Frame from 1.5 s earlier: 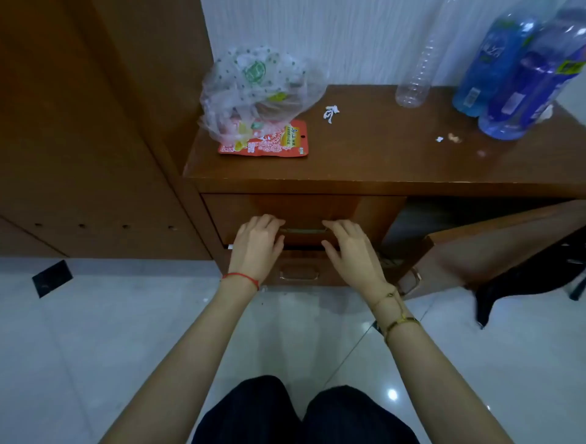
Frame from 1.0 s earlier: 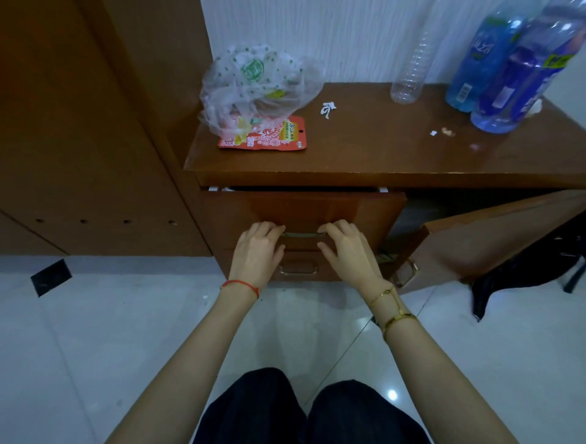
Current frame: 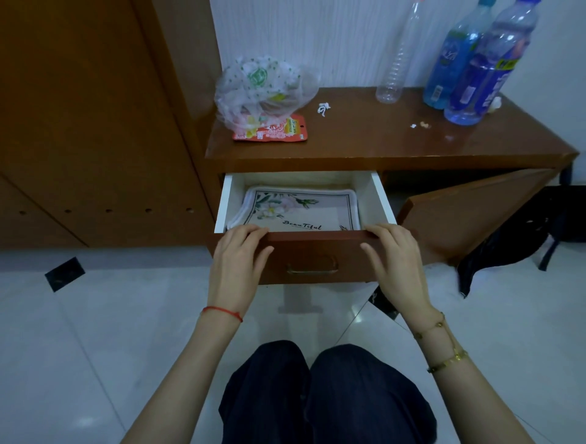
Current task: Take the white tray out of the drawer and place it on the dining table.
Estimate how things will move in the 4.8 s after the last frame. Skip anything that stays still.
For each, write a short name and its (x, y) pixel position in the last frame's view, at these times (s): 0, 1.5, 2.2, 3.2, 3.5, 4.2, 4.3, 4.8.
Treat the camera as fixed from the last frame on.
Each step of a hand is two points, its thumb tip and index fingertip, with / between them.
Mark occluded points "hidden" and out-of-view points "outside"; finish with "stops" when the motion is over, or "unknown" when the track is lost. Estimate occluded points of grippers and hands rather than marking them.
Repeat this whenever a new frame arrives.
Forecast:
wooden drawer with white interior: (304, 234) (305, 215) stops
white floral tray with 'Beautiful' lettering: (298, 218) (302, 215) (300, 214) (314, 231) (318, 234) hidden hidden hidden
left hand: (269, 247)/(264, 230) (259, 236)/(247, 237) (247, 238)/(253, 221) (247, 260)/(227, 251) (247, 267)/(227, 257) unknown
right hand: (367, 244)/(369, 229) (341, 229)/(356, 245) (352, 241)/(365, 229) (400, 262)/(414, 249) (413, 266)/(414, 252) unknown

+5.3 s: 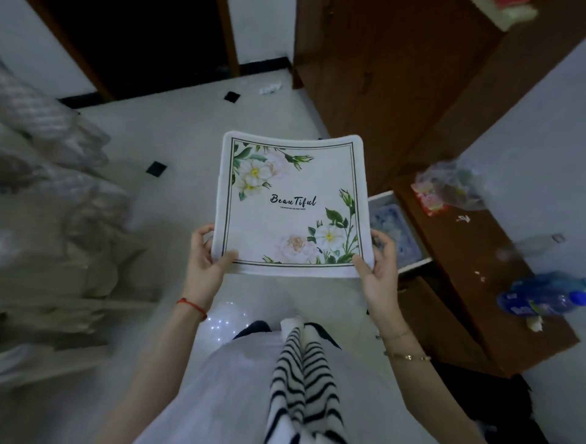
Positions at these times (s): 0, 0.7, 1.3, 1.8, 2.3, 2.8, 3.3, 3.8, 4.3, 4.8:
white floral tray with 'Beautiful' lettering: (293, 205) outside outside outside outside outside outside outside outside outside
left hand: (234, 252)/(219, 230) outside outside outside outside outside outside outside outside outside
right hand: (354, 259)/(367, 235) (60, 392)/(28, 369) outside outside outside outside outside outside outside outside

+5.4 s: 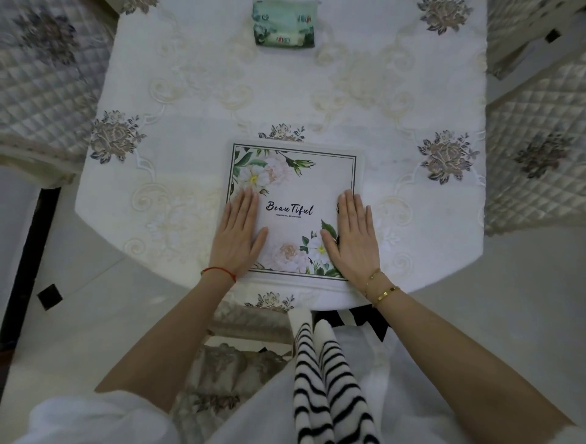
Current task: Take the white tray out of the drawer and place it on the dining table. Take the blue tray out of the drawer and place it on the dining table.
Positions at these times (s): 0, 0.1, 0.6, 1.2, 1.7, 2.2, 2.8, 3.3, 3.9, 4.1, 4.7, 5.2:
left hand: (264, 226)/(252, 195) (257, 237)/(246, 206) (250, 249)/(237, 217) (253, 203)/(241, 169) (259, 195)/(240, 158) (266, 183)/(246, 144) (254, 257)/(229, 220) (255, 255)/(229, 221) (285, 266)/(277, 239) (311, 275)/(306, 250) (498, 337)/(497, 312) outside
right hand: (326, 229)/(346, 198) (320, 235)/(339, 203) (321, 252)/(340, 218) (301, 197)/(318, 165) (314, 193)/(335, 161) (323, 191)/(344, 158) (309, 266)/(327, 225) (333, 266)/(346, 228) (413, 269)/(419, 239) (444, 285)/(452, 257) outside outside

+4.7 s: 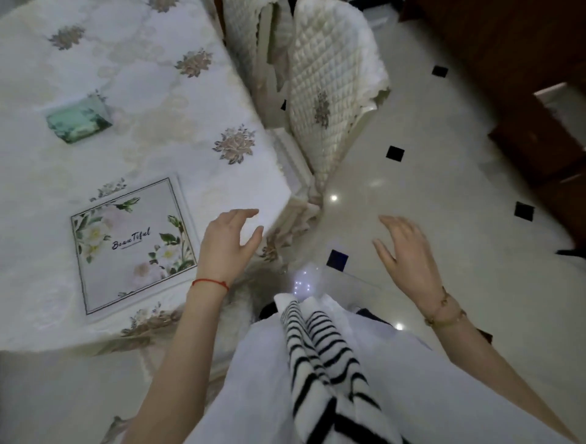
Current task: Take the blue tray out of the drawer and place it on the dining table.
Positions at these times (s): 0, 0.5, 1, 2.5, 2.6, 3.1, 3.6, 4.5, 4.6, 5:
left hand: (258, 229)/(255, 214) (413, 222)/(411, 209) (516, 154)/(518, 145) outside outside outside (555, 106)/(552, 105) (543, 115)/(540, 114) (543, 114)/(540, 114) (548, 111)/(543, 110)
right hand: (377, 239)/(383, 222) (540, 282)/(553, 265) outside outside outside outside (583, 137)/(585, 142) (567, 149)/(569, 155) (571, 146)/(573, 152) (580, 141)/(584, 146)

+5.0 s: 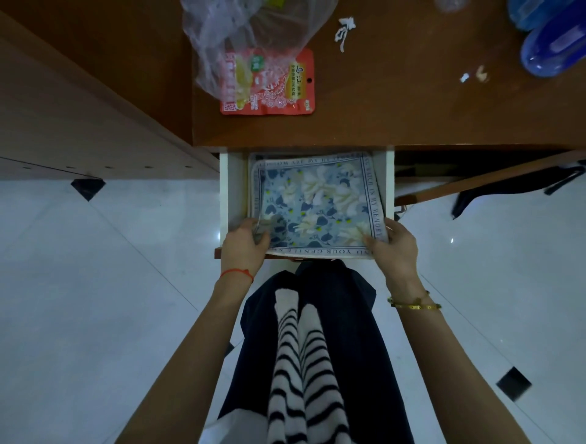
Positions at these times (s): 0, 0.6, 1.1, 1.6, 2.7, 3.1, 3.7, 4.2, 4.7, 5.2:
blue floral tray with lettered border: (316, 205) (314, 244) (312, 253) (348, 292) hidden hidden hidden hidden hidden outside
left hand: (266, 230)/(257, 220) (259, 285)/(248, 269) (254, 307)/(237, 276) outside/(92, 442) unknown
right hand: (365, 233)/(375, 220) (381, 289)/(395, 260) (385, 302)/(395, 277) outside unknown

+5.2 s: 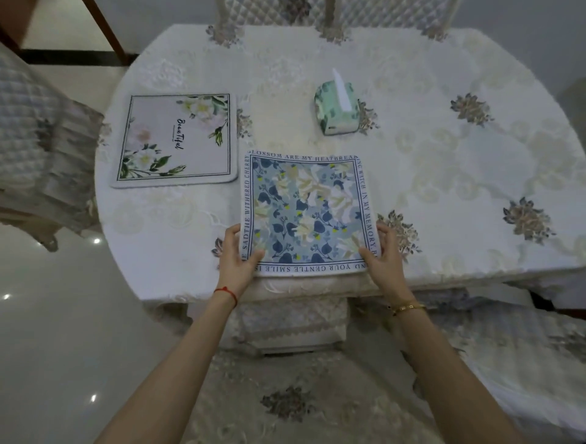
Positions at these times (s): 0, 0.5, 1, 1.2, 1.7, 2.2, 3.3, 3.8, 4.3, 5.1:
left hand: (264, 251)/(248, 229) (276, 256)/(250, 227) (271, 239)/(252, 214) (281, 208)/(274, 185) (288, 189)/(277, 165) (285, 203)/(271, 177) (296, 259)/(269, 230) (301, 233)/(285, 207) (275, 231)/(256, 203) (281, 214)/(259, 186)
right hand: (363, 247)/(372, 228) (367, 249)/(378, 232) (363, 232)/(377, 214) (331, 198)/(338, 177) (313, 188)/(326, 164) (333, 198)/(350, 173) (346, 254)/(366, 224) (311, 227)/(323, 200) (337, 225)/(358, 197) (340, 211)/(363, 184)

